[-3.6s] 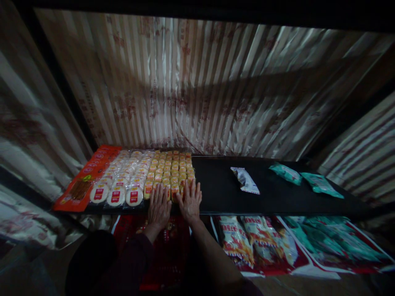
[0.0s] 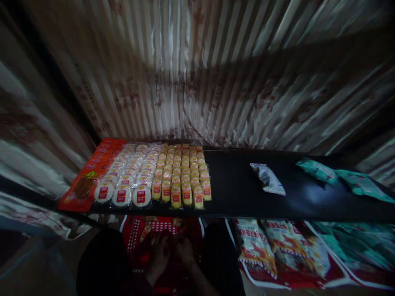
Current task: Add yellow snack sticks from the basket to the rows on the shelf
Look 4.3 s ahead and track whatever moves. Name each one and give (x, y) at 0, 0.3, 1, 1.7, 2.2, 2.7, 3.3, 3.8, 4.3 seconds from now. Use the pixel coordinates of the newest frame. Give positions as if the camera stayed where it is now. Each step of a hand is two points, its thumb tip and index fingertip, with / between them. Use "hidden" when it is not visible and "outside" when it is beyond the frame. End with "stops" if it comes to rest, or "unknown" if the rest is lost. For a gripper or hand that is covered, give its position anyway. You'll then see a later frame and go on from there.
yellow wrapped snack stick: hidden (168, 254) (166, 252) (164, 253) (162, 254) (158, 253) (160, 252) (162, 261) (160, 258)
left hand: (168, 253)/(170, 237) (168, 262)/(170, 244) (168, 263)/(167, 252) (162, 260)/(162, 252) (159, 255)/(159, 246) (157, 259)/(158, 249) (157, 262)/(159, 254) unknown

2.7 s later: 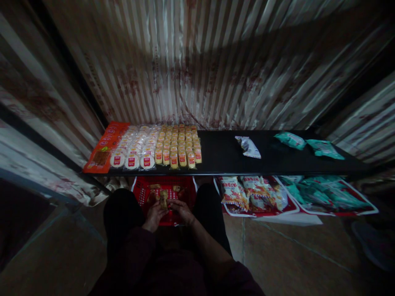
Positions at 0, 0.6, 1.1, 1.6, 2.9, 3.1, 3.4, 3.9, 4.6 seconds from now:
yellow wrapped snack stick: (164, 200) (165, 199) (167, 203) (165, 204) (172, 202) (172, 200) (171, 200) (170, 201) (165, 179)
right hand: (170, 205)/(167, 202) (170, 205)/(167, 201) (169, 205)/(167, 197) (169, 206)/(167, 197) (171, 203)/(170, 200) (171, 203)/(170, 200) (170, 204)/(170, 201) (169, 204)/(168, 198) (170, 183)/(169, 178)

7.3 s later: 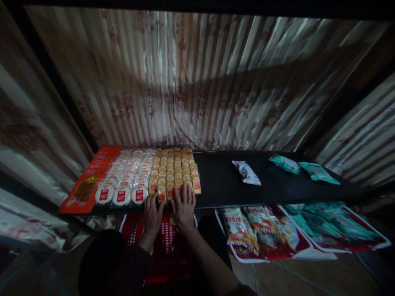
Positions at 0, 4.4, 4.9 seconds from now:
right hand: (173, 200)/(175, 187) (171, 231)/(167, 233) (166, 234)/(165, 237)

